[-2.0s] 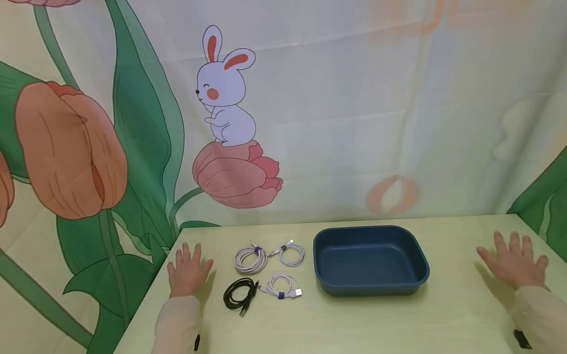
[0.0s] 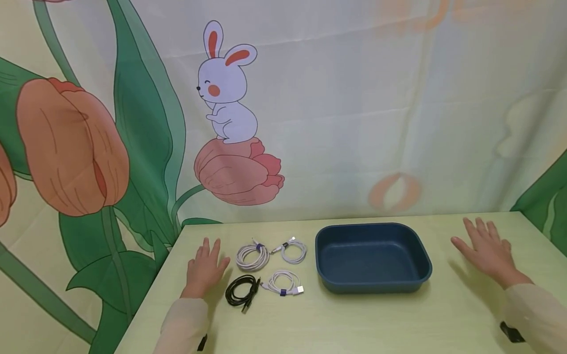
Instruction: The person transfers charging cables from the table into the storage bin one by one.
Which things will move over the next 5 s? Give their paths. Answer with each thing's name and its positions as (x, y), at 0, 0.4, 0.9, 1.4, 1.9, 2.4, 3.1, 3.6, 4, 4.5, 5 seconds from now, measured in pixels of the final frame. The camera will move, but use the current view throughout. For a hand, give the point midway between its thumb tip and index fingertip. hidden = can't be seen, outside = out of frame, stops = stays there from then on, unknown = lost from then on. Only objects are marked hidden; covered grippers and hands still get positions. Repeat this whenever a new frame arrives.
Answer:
right hand: (433, 222) (424, 221) (416, 223) (411, 228) (408, 231) (405, 232) (401, 233) stops

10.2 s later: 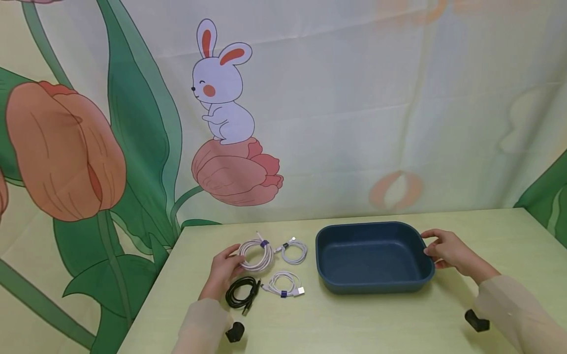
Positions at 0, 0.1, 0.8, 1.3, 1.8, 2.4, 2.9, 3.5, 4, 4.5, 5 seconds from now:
thick coiled white cable with purple strap: (256, 256) (257, 255) (266, 252) (274, 253) (286, 252) (299, 251) (308, 249) (321, 248) (328, 247) (330, 245) (336, 244)
left hand: (241, 242) (242, 241) (251, 238) (258, 240) (268, 238) (279, 237) (287, 235) (298, 233) (305, 233) (308, 230) (312, 228)

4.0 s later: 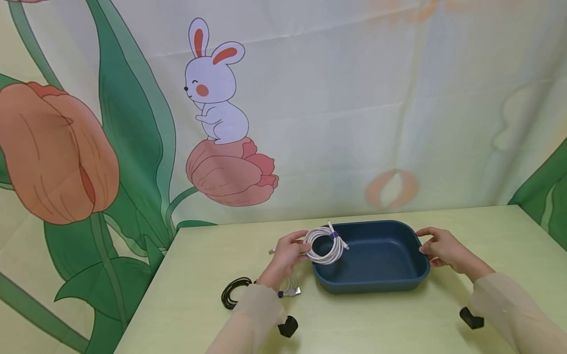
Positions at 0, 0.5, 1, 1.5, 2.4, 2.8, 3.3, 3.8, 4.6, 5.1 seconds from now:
thick coiled white cable with purple strap: (324, 246) (326, 244) (332, 242) (335, 245) (338, 248) (340, 251) (342, 253) (343, 254) (344, 258) (347, 260)
left hand: (301, 232) (304, 229) (308, 227) (312, 227) (318, 228) (321, 230) (323, 231) (324, 232) (326, 233) (330, 232)

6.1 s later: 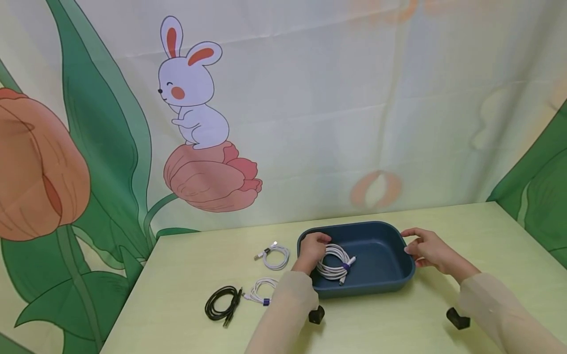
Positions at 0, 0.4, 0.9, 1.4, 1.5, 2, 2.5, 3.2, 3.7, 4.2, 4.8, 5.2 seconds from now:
left hand: (315, 235) (318, 232) (320, 228) (320, 225) (319, 225) (313, 226) (300, 225) (281, 230) (276, 234) (271, 238) (269, 243) (267, 245)

